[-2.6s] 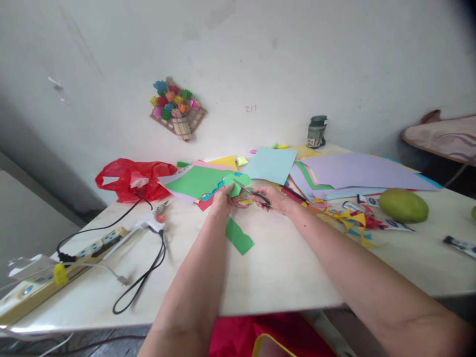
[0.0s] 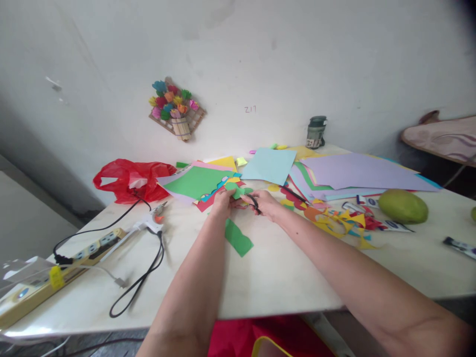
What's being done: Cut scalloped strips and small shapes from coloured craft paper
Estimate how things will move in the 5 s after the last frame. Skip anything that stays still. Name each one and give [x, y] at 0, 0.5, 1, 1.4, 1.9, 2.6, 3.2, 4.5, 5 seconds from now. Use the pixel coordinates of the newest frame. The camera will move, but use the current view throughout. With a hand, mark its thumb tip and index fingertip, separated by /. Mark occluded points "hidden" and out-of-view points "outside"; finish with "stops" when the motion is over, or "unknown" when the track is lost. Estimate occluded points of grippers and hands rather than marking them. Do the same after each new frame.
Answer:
black-handled scissors: [251, 201] [255, 198] [261, 200] [260, 200] [260, 199] [260, 198] [261, 198] [259, 201] [260, 191]
small green paper piece: [235, 189] [227, 182] [234, 184] [240, 185] [242, 186] [242, 186] [243, 188] [234, 195] [238, 197]
right hand: [238, 196]/[244, 200] [246, 189]/[250, 198] [251, 199]/[255, 203] [251, 201]/[254, 204] [252, 201]/[253, 203] [253, 200]/[255, 201] [253, 200]/[253, 200] [249, 203]/[257, 204] [252, 193]/[257, 193]

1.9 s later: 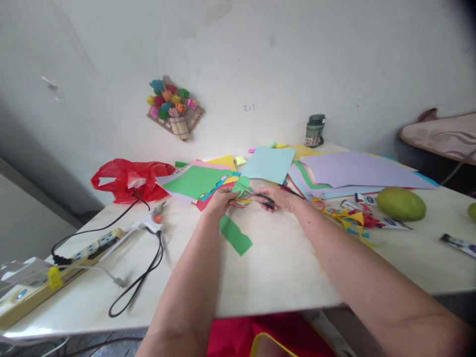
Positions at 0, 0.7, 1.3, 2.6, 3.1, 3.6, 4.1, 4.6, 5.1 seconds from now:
small green paper piece: [240, 185] [241, 185] [241, 187] [233, 194] [237, 196] [237, 196] [237, 196] [237, 196] hidden
long green paper strip: [234, 234] [234, 234] [234, 234] [234, 234] [234, 234] [234, 234] [230, 227] [233, 220] [234, 198]
left hand: [243, 192]/[237, 194] [243, 193]/[236, 195] [240, 189]/[235, 193] [230, 190]/[231, 194] [235, 188]/[231, 189] [222, 209]/[215, 205] [216, 217]/[218, 209] [218, 216]/[221, 208] [224, 195]/[220, 188]
right hand: [251, 200]/[252, 202] [252, 199]/[254, 200] [252, 199]/[252, 199] [247, 202]/[256, 203] [251, 192]/[256, 191] [242, 201]/[244, 201] [241, 202]/[244, 201] [241, 203]/[242, 201] [247, 199]/[250, 192]

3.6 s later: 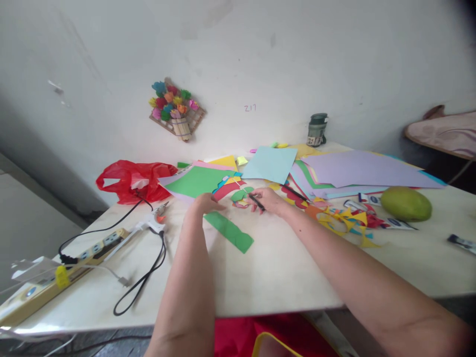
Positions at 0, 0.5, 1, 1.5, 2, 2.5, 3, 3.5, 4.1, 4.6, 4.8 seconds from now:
black-handled scissors: [254, 199] [254, 199] [252, 200] [256, 191] [262, 183] [261, 185] [255, 193] [253, 197] stops
long green paper strip: [230, 231] [232, 227] [235, 220] [236, 199] [238, 187] [233, 189] [229, 184] [227, 183] [234, 182] stops
left hand: [224, 209]/[217, 205] [218, 217]/[220, 209] [220, 216]/[223, 208] [226, 196]/[221, 188] [220, 176]/[236, 178] [234, 187]/[231, 184] [227, 187]/[226, 184] [227, 186]/[225, 183] [233, 183]/[231, 181] stops
right hand: [244, 201]/[246, 201] [243, 202]/[246, 201] [243, 203]/[244, 201] [248, 199]/[251, 192] [253, 190]/[257, 182] [251, 190]/[255, 185] [248, 188]/[249, 196] [244, 190]/[247, 198] [241, 194]/[248, 201] stops

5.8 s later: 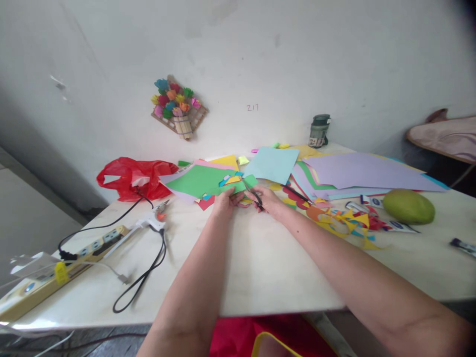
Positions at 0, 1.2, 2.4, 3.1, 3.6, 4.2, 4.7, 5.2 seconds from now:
long green paper strip: [240, 185] [228, 182] [231, 183] [231, 183] [231, 183] [235, 181] [241, 183] [238, 185]

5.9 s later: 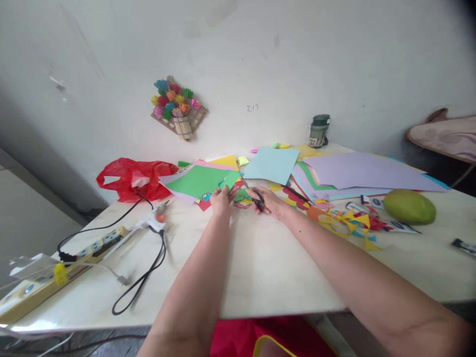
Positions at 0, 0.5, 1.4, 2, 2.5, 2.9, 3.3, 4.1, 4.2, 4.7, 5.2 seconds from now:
black-handled scissors: [256, 197] [254, 198] [253, 198] [253, 198] [252, 199] [251, 199] [251, 199] [253, 198] [253, 199] [256, 195] [264, 183]
long green paper strip: [228, 181] [234, 181] [236, 183] [236, 184] [237, 185] [237, 185] [237, 185] [239, 187] [238, 189] [229, 187] [241, 193]
left hand: [228, 185]/[225, 187] [233, 184]/[229, 187] [233, 187]/[232, 185] [232, 187]/[230, 186] [232, 187]/[230, 186] [233, 187]/[230, 184] [232, 187]/[230, 185] [235, 189]/[236, 186] [235, 189]/[236, 187] [229, 185]/[231, 190] [246, 195]/[237, 186]
right hand: [246, 190]/[247, 193] [244, 195]/[246, 194] [243, 197]/[247, 195] [244, 198]/[245, 194] [243, 199]/[245, 194] [243, 199]/[244, 194] [243, 200]/[244, 194] [242, 196]/[246, 196] [241, 197]/[246, 196] [247, 191]/[253, 196] [258, 188]/[262, 186]

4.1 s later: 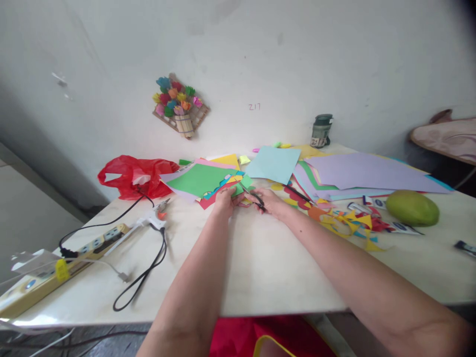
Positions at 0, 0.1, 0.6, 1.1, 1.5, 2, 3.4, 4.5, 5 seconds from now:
black-handled scissors: [254, 197] [255, 198] [258, 194] [265, 182] [255, 188] [265, 182] [269, 198] stops
long green paper strip: [240, 185] [240, 187] [230, 186] [242, 192] [247, 192] stops
light blue paper sheet: [274, 165] [274, 165] [274, 165] [274, 165] [274, 165] [274, 165] [274, 165] [251, 173] [251, 181]
left hand: [236, 188]/[237, 185] [236, 187]/[237, 186] [230, 184]/[231, 189] [247, 193]/[238, 185] [256, 205]/[246, 187] [256, 205]/[244, 184] [246, 184]/[243, 182] [236, 175]/[239, 177] [231, 178]/[230, 175]
right hand: [243, 195]/[247, 195] [242, 196]/[247, 195] [248, 189]/[254, 195] [259, 187]/[263, 185] [254, 195]/[257, 186] [262, 189]/[265, 184] [279, 172]/[279, 172] [277, 170]/[270, 174] [268, 172]/[270, 167]

